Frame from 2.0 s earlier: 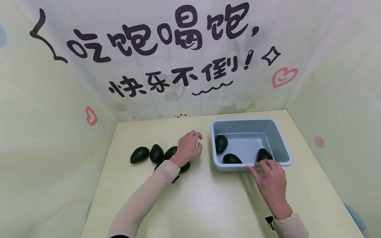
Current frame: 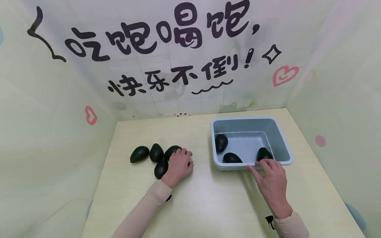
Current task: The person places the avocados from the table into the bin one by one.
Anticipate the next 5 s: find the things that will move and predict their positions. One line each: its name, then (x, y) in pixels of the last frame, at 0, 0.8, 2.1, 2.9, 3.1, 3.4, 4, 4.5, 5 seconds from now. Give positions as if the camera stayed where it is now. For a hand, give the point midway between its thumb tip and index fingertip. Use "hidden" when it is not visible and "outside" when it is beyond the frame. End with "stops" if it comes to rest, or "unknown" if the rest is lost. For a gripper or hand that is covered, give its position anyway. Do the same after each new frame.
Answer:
dark avocado: hidden (181, 169) (179, 170) (180, 166) (181, 164) (181, 163) (182, 160) (183, 155) (187, 151)
left hand: (186, 158) (183, 168) (181, 170) (182, 165) (183, 164) (184, 162) (185, 159) (185, 154) (189, 150)

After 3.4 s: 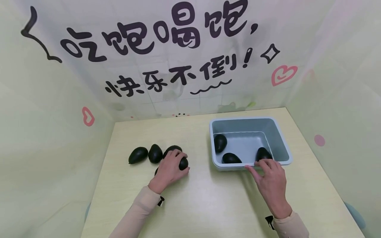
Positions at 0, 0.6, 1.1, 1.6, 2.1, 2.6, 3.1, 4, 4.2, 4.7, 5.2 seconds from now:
dark avocado: (180, 163) (181, 160) (182, 156) (185, 152) (189, 145) (195, 140) (203, 137) (217, 136) (219, 136) (222, 134) (226, 137)
left hand: (183, 162) (184, 159) (184, 154) (187, 150) (191, 145) (198, 140) (203, 138) (219, 136) (220, 136) (224, 135) (227, 138)

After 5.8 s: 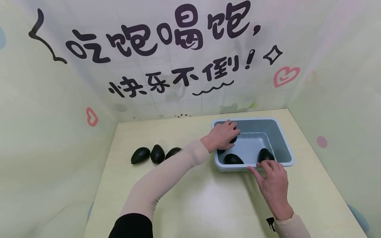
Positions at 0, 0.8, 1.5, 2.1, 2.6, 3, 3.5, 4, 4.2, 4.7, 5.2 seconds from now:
dark avocado: (230, 136) (250, 145) stops
left hand: (230, 139) (231, 137) (228, 136) (217, 137) (213, 139) (210, 141) (208, 140) (205, 142) (204, 142) (202, 146) (200, 148)

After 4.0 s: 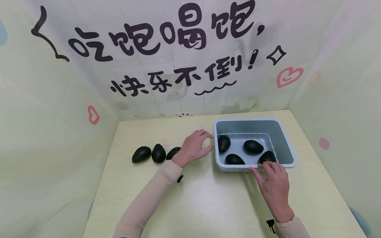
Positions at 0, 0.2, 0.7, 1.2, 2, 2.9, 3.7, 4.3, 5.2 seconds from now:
left hand: (207, 142) (206, 143) (204, 146) (201, 149) (197, 151) (189, 148) (182, 147) (179, 150) (177, 151)

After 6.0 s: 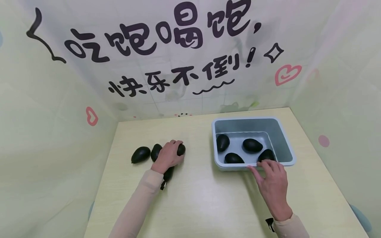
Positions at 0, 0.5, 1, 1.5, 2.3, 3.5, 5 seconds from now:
dark avocado: (177, 150) (180, 147) (182, 142) (187, 136) (194, 130) (207, 125) (233, 133)
left hand: (178, 148) (180, 146) (182, 141) (187, 135) (193, 129) (206, 124) (229, 134)

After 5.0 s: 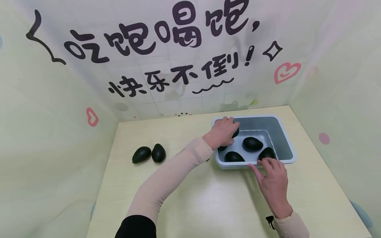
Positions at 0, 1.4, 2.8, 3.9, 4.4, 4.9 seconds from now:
dark avocado: (233, 131) (248, 151) stops
left hand: (229, 132) (236, 135) (225, 133) (199, 135) (192, 141) (188, 148)

